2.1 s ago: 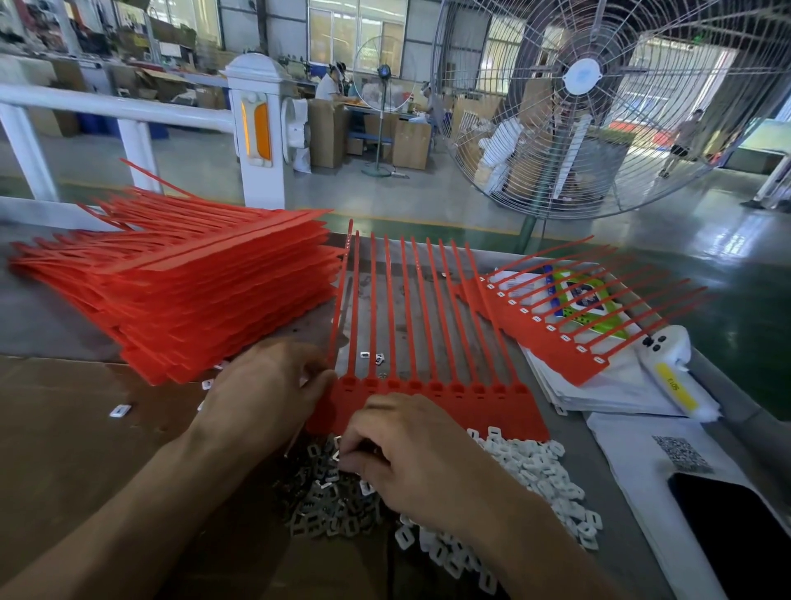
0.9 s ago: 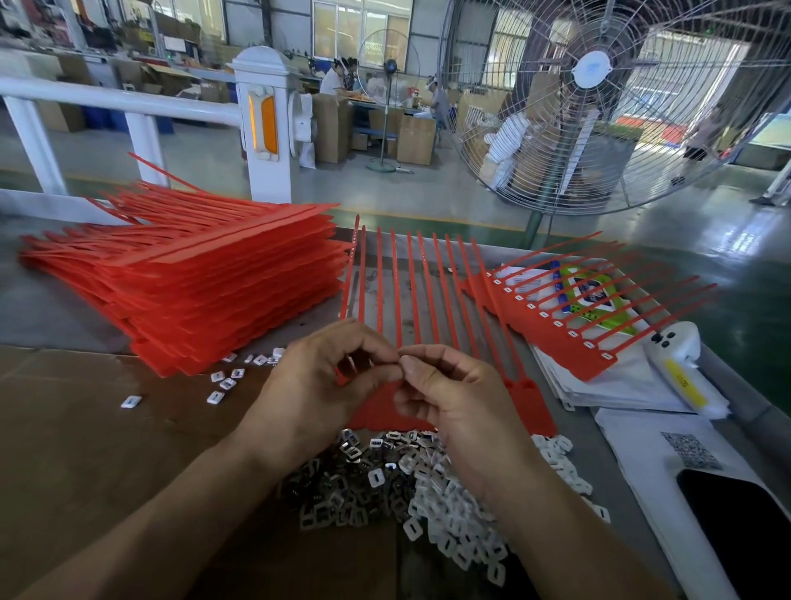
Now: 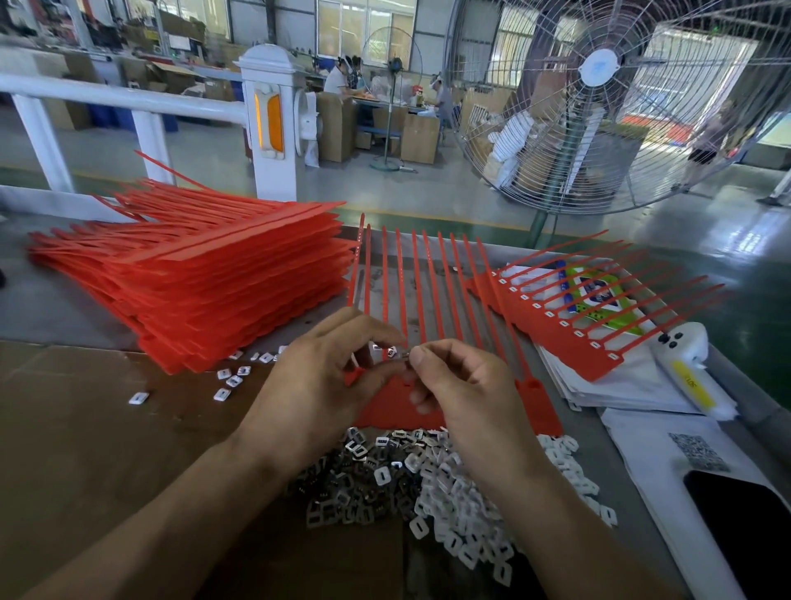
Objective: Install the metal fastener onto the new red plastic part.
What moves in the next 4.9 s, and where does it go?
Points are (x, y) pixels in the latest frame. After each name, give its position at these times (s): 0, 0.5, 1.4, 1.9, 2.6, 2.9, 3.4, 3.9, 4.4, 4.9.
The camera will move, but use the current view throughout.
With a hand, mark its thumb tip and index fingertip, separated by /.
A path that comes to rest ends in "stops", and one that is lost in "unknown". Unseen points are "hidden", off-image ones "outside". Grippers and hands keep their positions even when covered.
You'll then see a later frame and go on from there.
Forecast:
small metal fastener: (394, 354) (404, 367) (395, 383) (392, 389) hidden hidden hidden hidden hidden hidden
left hand: (404, 366)/(405, 345) (366, 364)/(370, 357) (362, 373)/(365, 364) (364, 373)/(370, 364) (360, 373)/(369, 366) (360, 373)/(369, 369) (361, 374)/(373, 368) (361, 371)/(374, 365) (385, 372)/(403, 365) (394, 382)/(407, 371)
right hand: (413, 349)/(402, 365) (409, 357)/(399, 367) (398, 382)/(392, 388) (390, 392)/(385, 395) (341, 449)/(342, 442) (344, 441)/(351, 443) (343, 444)/(343, 447) (369, 420)/(370, 427) (397, 380)/(398, 377) (401, 373)/(400, 377)

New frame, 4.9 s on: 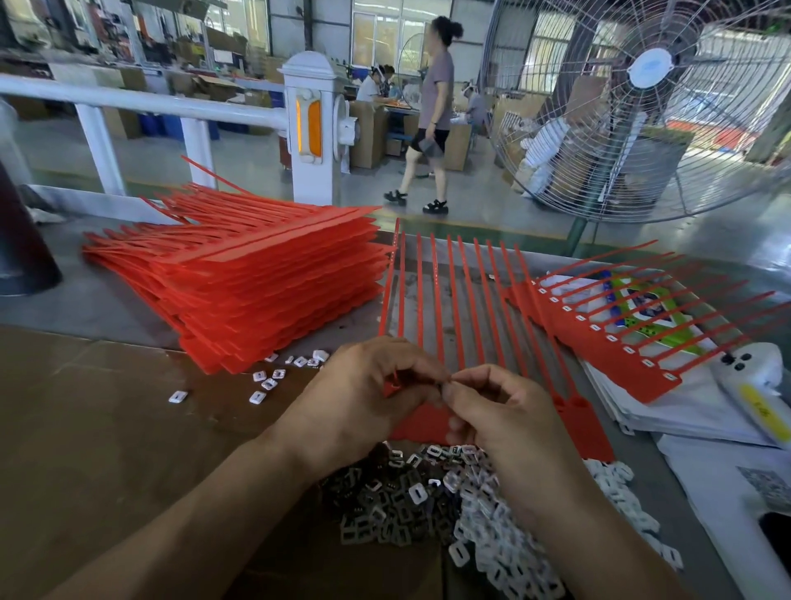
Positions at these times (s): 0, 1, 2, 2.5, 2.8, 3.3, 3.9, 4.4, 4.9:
small metal fastener: (441, 390) (443, 379) (452, 389) (477, 375) (477, 374) (473, 378) (440, 384) stops
left hand: (433, 393)/(448, 383) (435, 375)/(440, 379) (443, 385)/(454, 375) (415, 372)/(417, 368) (420, 376)/(423, 374) (415, 379)/(424, 374) (411, 385)/(424, 376) stops
right hand: (440, 384)/(441, 388) (440, 382)/(443, 369) (449, 382)/(451, 389) (483, 372)/(473, 364) (485, 366)/(474, 364) (478, 373)/(468, 370) (448, 375)/(436, 372) (446, 374)/(434, 372) (455, 379)/(437, 377)

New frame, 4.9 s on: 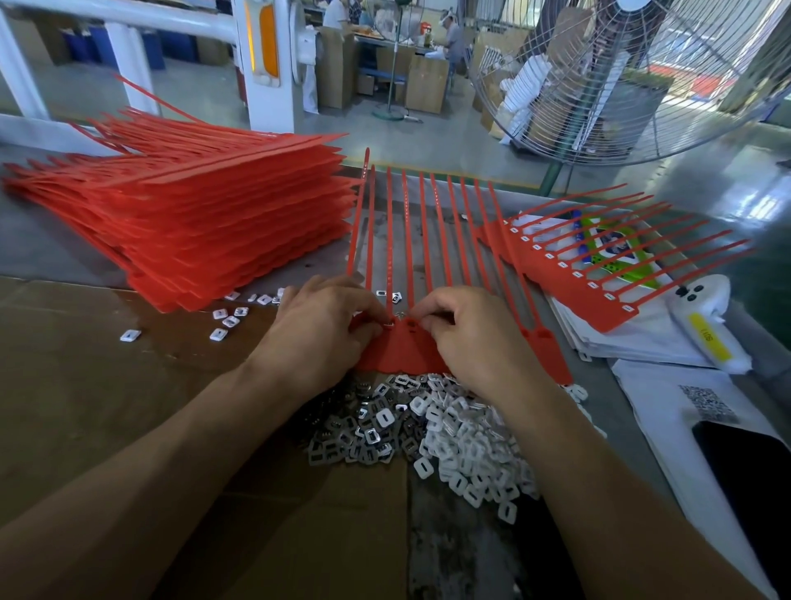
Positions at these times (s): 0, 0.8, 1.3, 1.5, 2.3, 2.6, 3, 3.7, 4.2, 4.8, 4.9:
small metal fastener: hidden hidden (401, 374) (420, 325) (432, 321) (432, 321) (434, 321) (436, 325) (433, 325) hidden hidden
right hand: (425, 313)/(406, 312) (415, 354)/(402, 348) (399, 365)/(400, 373) (421, 325)/(423, 335) (434, 317)/(434, 324) (430, 317)/(433, 324) (442, 314)/(432, 315) (456, 320)/(435, 316) (448, 324)/(428, 318) (396, 382)/(389, 372) (384, 391)/(377, 379)

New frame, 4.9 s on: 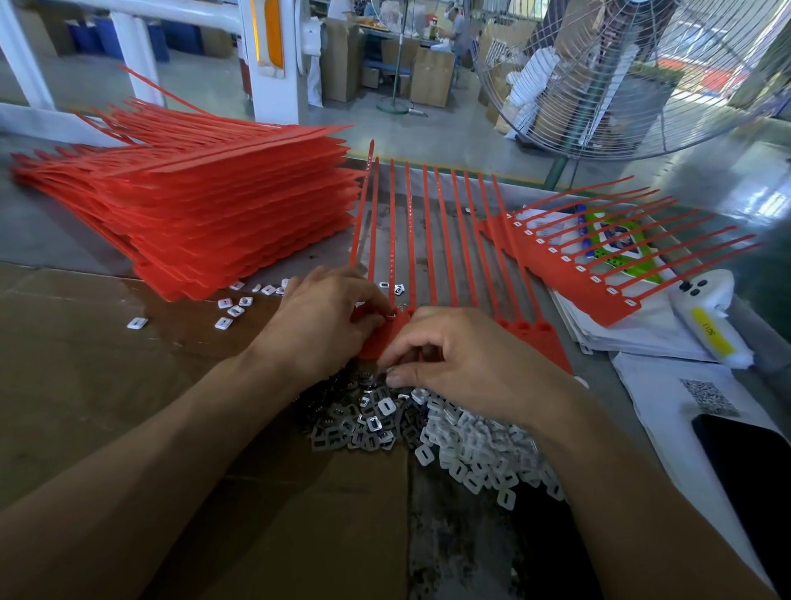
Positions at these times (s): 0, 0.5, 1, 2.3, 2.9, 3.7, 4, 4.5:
small metal fastener: hidden (377, 382) (391, 361) (462, 293) (458, 310) (454, 317) stops
right hand: (385, 380)/(378, 368) (380, 380)/(383, 381) (394, 358)/(391, 360) (467, 293)/(461, 293) (463, 311)/(452, 303) (458, 319)/(447, 304) (471, 312)/(456, 305) (460, 313)/(450, 311)

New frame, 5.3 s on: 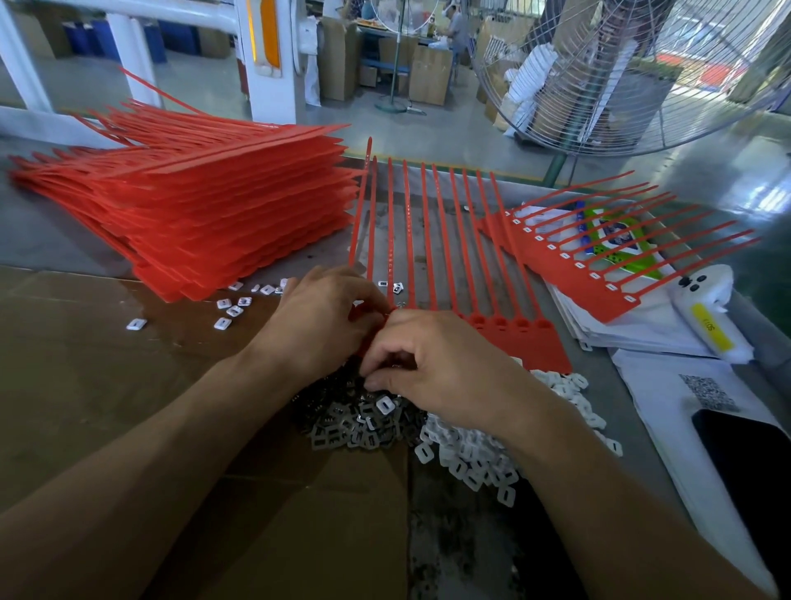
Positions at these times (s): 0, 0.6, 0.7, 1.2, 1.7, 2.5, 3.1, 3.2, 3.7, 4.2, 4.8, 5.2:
small metal fastener: (365, 380) (450, 297) (466, 297) (475, 306) (473, 311) (477, 317) hidden hidden hidden hidden (478, 319) (478, 319)
small metal fastener: hidden hidden hidden hidden hidden hidden hidden hidden (373, 374) (471, 303) (500, 320) (500, 321)
right hand: (363, 380)/(359, 376) (450, 299)/(446, 300) (471, 301)/(464, 297) (475, 307)/(470, 301) (474, 306)/(469, 304) (482, 307)/(476, 312) (390, 366)/(389, 362) (387, 366)/(384, 360) (370, 369)/(376, 368) (476, 295)/(471, 305) (501, 310)/(504, 325) (500, 313)/(500, 328)

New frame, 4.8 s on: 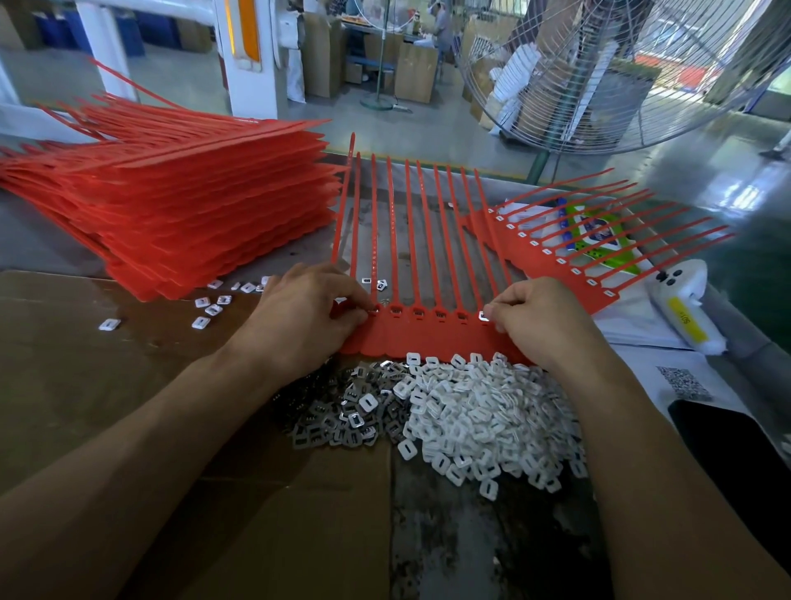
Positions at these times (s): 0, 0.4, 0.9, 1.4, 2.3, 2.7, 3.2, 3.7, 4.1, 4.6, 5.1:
small metal fastener: hidden hidden hidden hidden (364, 372) (415, 305) (511, 311) (505, 316) (503, 315) (505, 315) hidden
right hand: (484, 305)/(487, 320) (483, 308)/(483, 323) (483, 301)/(485, 310) (452, 299)/(454, 305) (368, 374)/(371, 372) (420, 302)/(419, 308) (515, 297)/(511, 311) (505, 302)/(502, 313) (498, 307)/(505, 314) (508, 302)/(511, 311) (401, 336)/(398, 336)

